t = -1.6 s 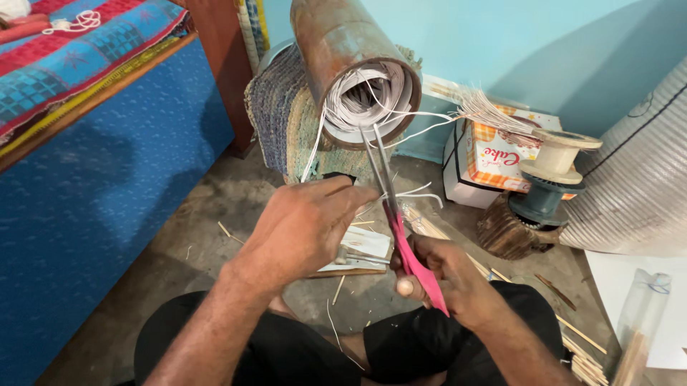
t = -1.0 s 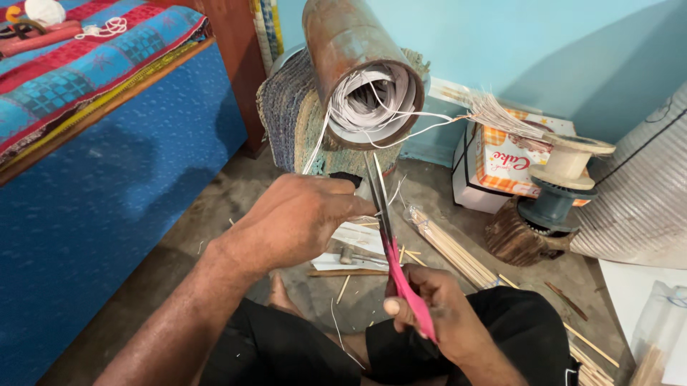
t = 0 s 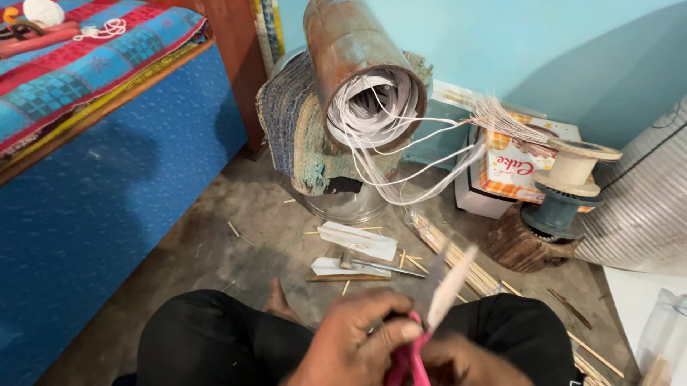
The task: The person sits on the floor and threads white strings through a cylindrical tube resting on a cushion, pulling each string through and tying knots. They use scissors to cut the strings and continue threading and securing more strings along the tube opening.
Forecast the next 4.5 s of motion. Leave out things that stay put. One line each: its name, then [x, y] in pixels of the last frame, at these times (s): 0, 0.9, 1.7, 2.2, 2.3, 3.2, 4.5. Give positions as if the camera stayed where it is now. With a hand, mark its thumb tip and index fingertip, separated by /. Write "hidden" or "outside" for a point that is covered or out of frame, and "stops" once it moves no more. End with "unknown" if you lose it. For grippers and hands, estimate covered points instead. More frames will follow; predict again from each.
pink-handled scissors: [419, 330] [449, 300] [406, 295] [451, 248] [469, 223] [395, 330] [473, 235]
white insulated wire: [381, 188] [391, 163] [383, 243] [366, 267] [371, 270] [382, 253] [374, 270]
left hand: [410, 322]/[409, 311] [429, 209]/[433, 177] [380, 249]/[379, 242] [356, 266]/[361, 256] [359, 267]/[366, 258] [353, 277]/[370, 251] [358, 266]/[361, 259]
right hand: [419, 352]/[402, 335] [460, 244]/[442, 269] [402, 250]/[400, 277] [409, 280]/[431, 263] [393, 284]/[412, 267] [400, 288]/[392, 311] [389, 290]/[404, 265]

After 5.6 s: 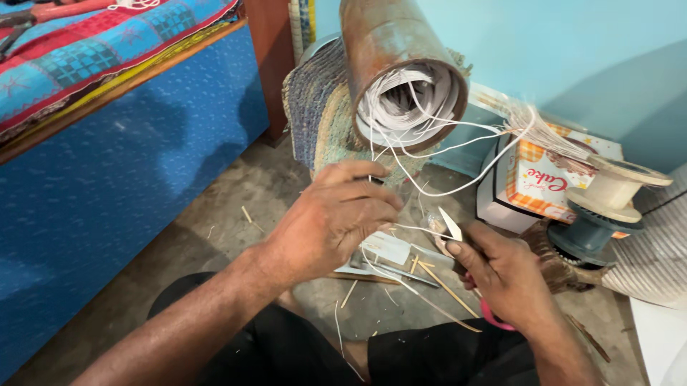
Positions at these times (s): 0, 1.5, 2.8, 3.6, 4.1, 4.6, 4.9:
pink-handled scissors: [472, 273] [509, 182] [405, 296] [500, 185] [502, 284] [499, 259] [460, 285]
white insulated wire: [395, 225] [387, 229] [379, 250] [379, 222] [346, 157] hidden hidden
white insulated wire: [451, 192] [451, 192] [451, 192] [451, 192] [451, 192] [454, 181] [442, 220]
left hand: [384, 227]/[392, 214] [379, 233]/[385, 227] [369, 238]/[378, 226] [375, 221]/[384, 215] [342, 229]/[346, 221] [457, 204]/[446, 175] [422, 226]/[427, 211]
right hand: [451, 247]/[452, 240] [414, 244]/[432, 231] [419, 229]/[398, 252] [405, 234]/[431, 226] [487, 278]/[502, 295] [498, 220]/[486, 234] [454, 224]/[438, 244]

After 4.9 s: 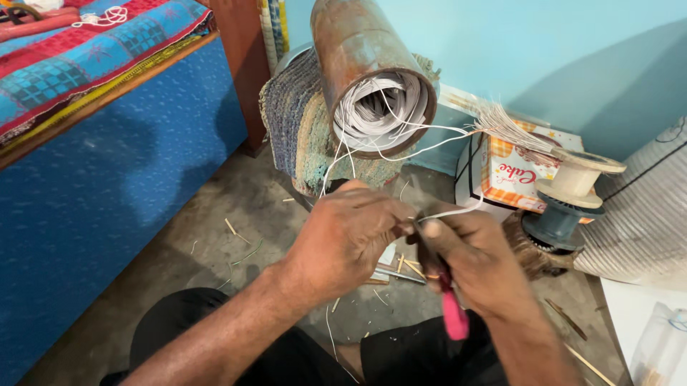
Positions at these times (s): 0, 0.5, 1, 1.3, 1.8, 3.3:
pink-handled scissors: [443, 279] [529, 288] [484, 176] [497, 221] [426, 286] [476, 308]
white insulated wire: [421, 219] [335, 211] [368, 253] [322, 211] [370, 210] [330, 198]
left hand: [402, 226]/[406, 212] [354, 226]/[350, 216] [356, 249]/[353, 237] [331, 222]/[328, 217] [360, 223]/[354, 212] [369, 253]/[361, 236]
right hand: [433, 221]/[419, 242] [465, 230]/[455, 249] [402, 253]/[408, 237] [410, 258]/[426, 243] [403, 227]/[400, 253] [410, 297]/[412, 292]

